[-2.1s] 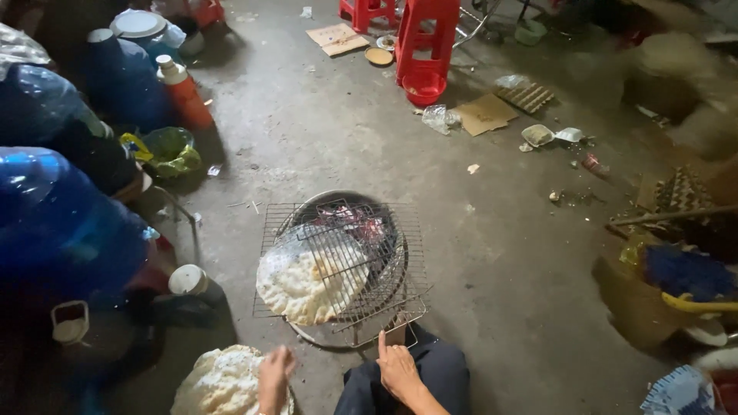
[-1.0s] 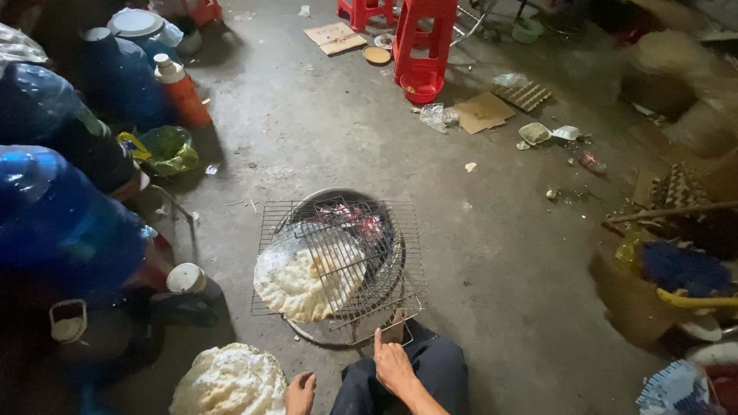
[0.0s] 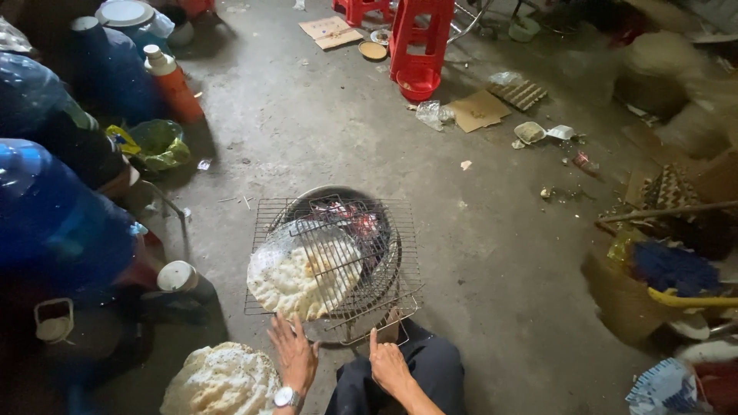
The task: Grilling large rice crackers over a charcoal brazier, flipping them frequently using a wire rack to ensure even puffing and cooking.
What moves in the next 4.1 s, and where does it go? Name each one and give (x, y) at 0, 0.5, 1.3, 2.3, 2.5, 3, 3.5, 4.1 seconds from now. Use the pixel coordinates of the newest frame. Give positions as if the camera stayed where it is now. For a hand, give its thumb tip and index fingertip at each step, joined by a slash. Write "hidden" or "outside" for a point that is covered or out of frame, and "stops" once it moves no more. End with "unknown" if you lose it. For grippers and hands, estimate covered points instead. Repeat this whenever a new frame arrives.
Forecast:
large round rice cracker: (303, 271) (302, 266) (332, 263) (332, 282) stops
small wire rack with handle: (353, 273) (352, 273) (361, 181) (346, 275) stops
left hand: (316, 342)/(291, 312) (326, 315)/(307, 283) (282, 270)/(282, 262) (291, 334)/(287, 329) (291, 339)/(274, 325) (305, 333)/(290, 297) (308, 331)/(294, 294) (300, 326)/(298, 288)
right hand: (377, 355)/(375, 329) (373, 355)/(374, 329) (381, 171)/(380, 163) (354, 361)/(359, 333) stops

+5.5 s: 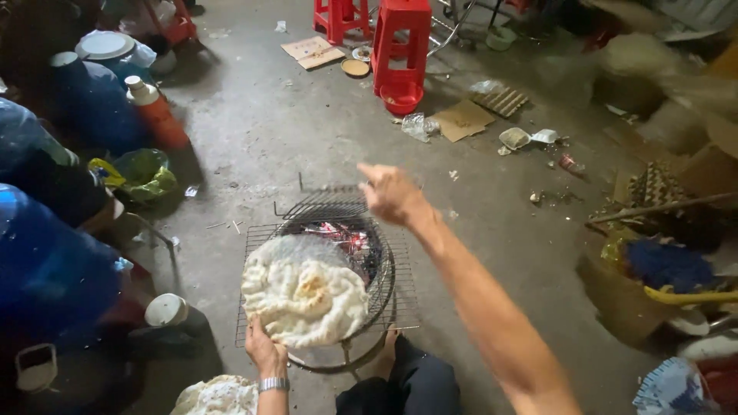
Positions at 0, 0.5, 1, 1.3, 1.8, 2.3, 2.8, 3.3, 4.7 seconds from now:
large round rice cracker: (304, 290) (295, 294) (296, 294) (296, 294) (296, 294) (296, 294) (296, 294) (296, 294) (314, 303)
small wire rack with handle: (344, 204) (340, 296) (341, 297) (340, 298) (341, 297) (341, 299) (341, 300) (341, 302) (337, 238)
left hand: (254, 317)/(258, 312) (236, 318)/(234, 319) (257, 373)/(258, 371) (277, 388)/(275, 386) (291, 380)/(278, 368) (303, 365)/(281, 333) (301, 354)/(283, 319) (296, 349)/(285, 315) (262, 311)/(272, 320)
right hand: (367, 191)/(358, 168) (364, 388)/(365, 354) (362, 388)/(362, 359) (363, 390)/(362, 360) (362, 390)/(363, 360) (365, 391)/(364, 361) (366, 392)/(364, 362) (366, 394)/(364, 363) (370, 254)/(362, 229)

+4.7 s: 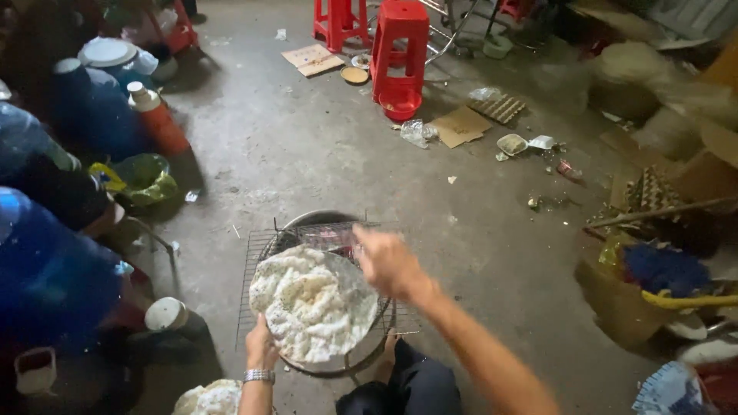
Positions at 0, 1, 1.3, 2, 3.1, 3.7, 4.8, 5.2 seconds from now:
large round rice cracker: (314, 304) (314, 311) (314, 311) (314, 311) (315, 313) (320, 280) (298, 306) (295, 309)
small wire rack with handle: (332, 240) (344, 301) (344, 302) (344, 303) (344, 305) (337, 247) (348, 304) (348, 300)
left hand: (261, 313)/(272, 321) (286, 386)/(276, 379) (292, 387)/(265, 363) (285, 377)/(282, 336) (288, 363)/(289, 325) (307, 292)/(307, 285) (244, 325)/(240, 327) (255, 388)/(253, 385)
right hand: (365, 255)/(356, 230) (358, 390)/(361, 362) (358, 392)/(361, 363) (358, 394)/(361, 364) (358, 397)/(363, 367) (396, 292)/(387, 269) (373, 397)/(375, 364) (376, 386)/(377, 357)

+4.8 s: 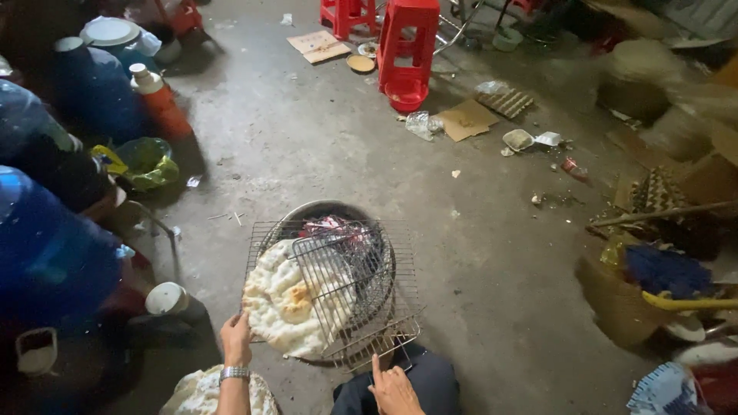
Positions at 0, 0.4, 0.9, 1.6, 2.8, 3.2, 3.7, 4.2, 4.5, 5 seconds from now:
large round rice cracker: (300, 297) (297, 299) (297, 299) (297, 299) (297, 299) (297, 299) (297, 296) (308, 280) (311, 296) (316, 302)
small wire rack with handle: (349, 296) (349, 292) (351, 292) (349, 293) (348, 297) (347, 297) (349, 293) (351, 211) (331, 240) (347, 298)
left hand: (246, 314)/(241, 316) (255, 376)/(253, 373) (289, 384)/(263, 359) (302, 367)/(291, 329) (299, 355)/(295, 319) (300, 351)/(296, 318) (297, 342)/(300, 313) (268, 287)/(263, 280) (264, 312)/(268, 316) (270, 345)/(271, 348)
right hand: (371, 388)/(374, 356) (374, 377)/(376, 349) (379, 378)/(378, 350) (380, 378)/(377, 350) (380, 385)/(375, 354) (379, 385)/(375, 355) (381, 378)/(381, 345) (372, 199)/(370, 176) (353, 272)/(344, 249) (357, 391)/(366, 360)

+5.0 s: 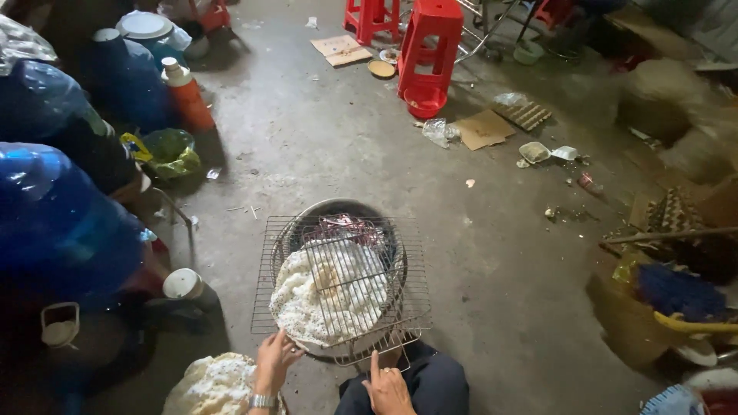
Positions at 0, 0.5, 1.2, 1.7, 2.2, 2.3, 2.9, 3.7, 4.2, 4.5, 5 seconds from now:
large round rice cracker: (330, 293) (328, 294) (328, 294) (329, 293) (352, 271) (341, 287) (326, 296) stops
small wire rack with handle: (359, 292) (357, 293) (356, 294) (357, 295) (359, 235) (370, 210) (358, 279) (357, 297) stops
left hand: (283, 331)/(283, 335) (305, 364)/(288, 331) (312, 348)/(308, 310) (306, 342)/(309, 306) (315, 289)/(316, 284) (304, 292)/(296, 282) (288, 312)/(291, 317) (287, 351)/(278, 347) (319, 367)/(301, 328) (320, 363)/(310, 320) (321, 360)/(311, 319)
right hand: (364, 382)/(374, 353) (365, 383)/(373, 356) (364, 386)/(373, 357) (364, 386)/(373, 357) (403, 264)/(396, 245) (408, 199)/(405, 178) (371, 343)/(372, 314) (368, 385)/(373, 358) stops

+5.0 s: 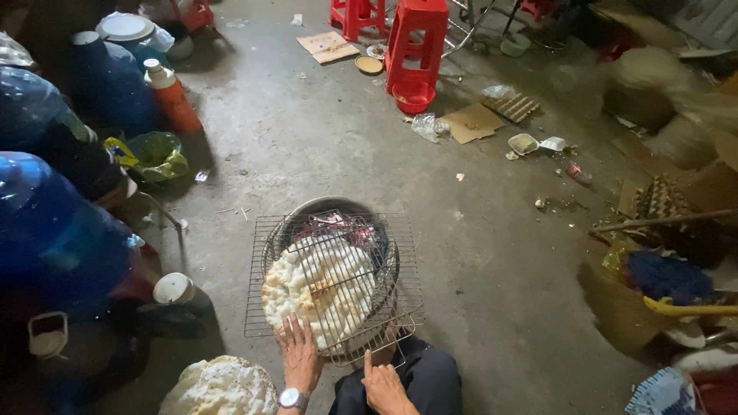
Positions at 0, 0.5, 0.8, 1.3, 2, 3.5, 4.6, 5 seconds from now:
large round rice cracker: (318, 294) (318, 294) (318, 294) (318, 294) (323, 259) (312, 294) stops
small wire rack with handle: (351, 292) (351, 292) (350, 292) (350, 291) (354, 207) (355, 291) stops
left hand: (316, 357)/(304, 316) (309, 355)/(304, 315) (309, 352)/(304, 314) (310, 352)/(303, 314) (289, 277)/(291, 261) (284, 355)/(263, 362) (312, 354)/(305, 316) (299, 355)/(307, 316)
right hand: (363, 380)/(368, 352) (363, 381)/(368, 353) (362, 382)/(368, 353) (363, 382)/(368, 353) (382, 192)/(380, 170) (371, 371)/(379, 344) (373, 375)/(380, 347) (373, 377)/(380, 349)

